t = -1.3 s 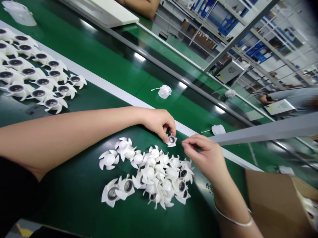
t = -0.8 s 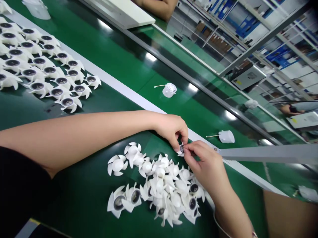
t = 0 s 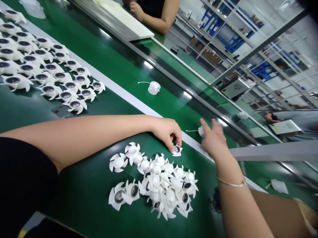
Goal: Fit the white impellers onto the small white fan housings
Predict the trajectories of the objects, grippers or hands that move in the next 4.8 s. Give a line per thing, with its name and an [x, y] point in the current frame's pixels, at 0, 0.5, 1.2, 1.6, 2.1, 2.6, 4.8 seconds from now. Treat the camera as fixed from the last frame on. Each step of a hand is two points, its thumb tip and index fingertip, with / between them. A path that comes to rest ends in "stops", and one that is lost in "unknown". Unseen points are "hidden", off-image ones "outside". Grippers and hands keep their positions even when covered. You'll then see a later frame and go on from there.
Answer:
white impeller: hidden hidden hidden [176, 171] [182, 148] [180, 152] [181, 152]
white fan housing with wire: [203, 132] [194, 148] [174, 151] [99, 56] stops
white fan housing with wire: [279, 186] [279, 186] [279, 186] [279, 186] [279, 186] [279, 186] [223, 153]
left hand: [173, 153]/[180, 149] [189, 136]/[181, 135] [180, 150]/[172, 142] [177, 180]/[180, 167] [180, 152]/[189, 155] [176, 157]/[189, 154] [178, 158]/[187, 148]
right hand: [207, 138]/[202, 123] [191, 157]/[194, 150] [181, 161]/[179, 154] [231, 166]/[231, 158] [219, 203]/[221, 188] [214, 197]/[214, 181] [211, 162]/[226, 149]

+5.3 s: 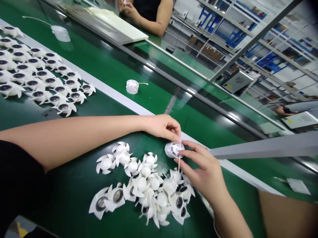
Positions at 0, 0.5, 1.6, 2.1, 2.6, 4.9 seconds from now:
white impeller: [150, 160] [150, 160] [155, 164] [171, 157] [171, 158] [173, 155]
white fan housing with wire: [174, 150] [175, 152] [110, 74] stops
white fan housing with wire: [298, 186] [298, 186] [298, 186] [298, 186] [298, 186] [226, 166]
left hand: [180, 144]/[179, 140] [175, 147]/[172, 143] [151, 162]/[160, 163] [164, 157]/[170, 160] [170, 170]/[183, 156] [181, 151]/[183, 144]
right hand: [180, 158]/[178, 154] [177, 158]/[174, 155] [221, 178]/[217, 181] [217, 205]/[211, 206] [208, 185]/[207, 191] [210, 175]/[216, 168]

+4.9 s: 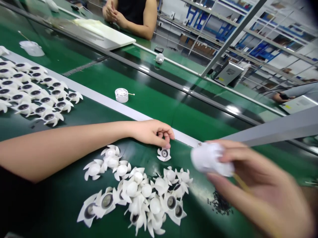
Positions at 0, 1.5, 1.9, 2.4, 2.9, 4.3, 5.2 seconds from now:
white impeller: [164, 153] [174, 140] [161, 146] hidden hidden hidden hidden
white impeller: hidden hidden hidden hidden [169, 177] [165, 153] [164, 150]
white fan housing with wire: [211, 159] [195, 134] [172, 145] [161, 145] [128, 68] stops
left hand: [170, 149]/[173, 141] [171, 142]/[168, 142] [156, 139]/[160, 140] [162, 142]/[160, 139] [166, 172]/[179, 185] [161, 163]/[170, 153] [162, 162]/[168, 151]
right hand: [197, 170]/[202, 161] [199, 140]/[198, 141] [178, 155]/[176, 148] [165, 152]/[161, 147] [203, 157]/[200, 152] [204, 183]/[199, 187] [168, 153]/[165, 152]

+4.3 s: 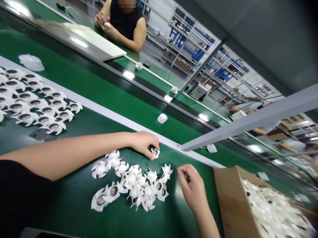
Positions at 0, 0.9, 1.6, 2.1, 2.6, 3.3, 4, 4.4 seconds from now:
white impeller: [167, 171] [167, 171] [167, 171] [167, 171] hidden hidden [168, 169] [163, 162]
white fan housing with wire: [212, 149] [212, 149] [194, 138] [199, 171] [152, 158] [143, 159] [134, 109] [134, 109]
left hand: [152, 160]/[159, 152] [153, 159]/[157, 152] [152, 158]/[160, 150] [157, 153]/[159, 148] [160, 146]/[160, 143] [158, 148]/[157, 146] [164, 160]/[177, 169] [169, 164]/[175, 166]
right hand: [180, 170]/[177, 173] [157, 152]/[154, 152] [194, 140]/[196, 133] [191, 171]/[200, 164] [156, 157]/[157, 152] [153, 158]/[151, 154] [186, 190]/[191, 179] [175, 185]/[186, 171]

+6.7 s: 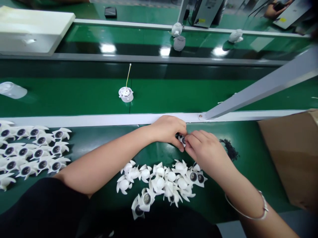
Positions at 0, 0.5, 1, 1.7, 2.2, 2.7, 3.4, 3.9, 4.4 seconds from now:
white impeller: [180, 167] [180, 167] [180, 167] [180, 167] [180, 167] [184, 164] [185, 147] [182, 143] [185, 145]
white fan housing with wire: outside outside [257, 105] [187, 138] [188, 135] [192, 98] stops
left hand: [186, 150]/[182, 139] [186, 151]/[186, 138] [187, 151]/[192, 133] [189, 136]/[190, 129] [192, 137]/[189, 130] [180, 168]/[190, 168] [184, 155]/[192, 146] [180, 149]/[184, 146] [181, 149]/[192, 143]
right hand: [187, 142]/[188, 145] [236, 118]/[238, 114] [241, 106]/[250, 104] [191, 144]/[187, 139] [193, 140]/[189, 131] [230, 162]/[228, 161] [206, 153]/[204, 156] [188, 146]/[186, 148] [202, 150]/[195, 146]

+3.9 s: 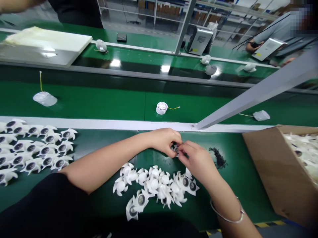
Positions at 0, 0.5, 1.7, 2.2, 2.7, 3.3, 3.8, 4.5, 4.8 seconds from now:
white impeller: hidden hidden [154, 173] [154, 173] [154, 175] [164, 160] [167, 150] [176, 149] [180, 149]
white fan housing with wire: [261, 116] [261, 116] [195, 146] [177, 143] [153, 95] stops
left hand: [174, 154]/[177, 151] [174, 153]/[184, 149] [185, 138]/[187, 133] [181, 141]/[182, 137] [156, 177]/[160, 162] [158, 164]/[168, 154] [161, 149]/[167, 150] [179, 151]/[173, 153] [179, 147]/[177, 148]
right hand: [181, 151]/[179, 153] [192, 154]/[186, 151] [196, 152]/[198, 148] [180, 150]/[178, 146] [191, 141]/[198, 127] [175, 166]/[171, 169] [176, 162]/[174, 165] [183, 151]/[184, 155] [182, 150]/[184, 153]

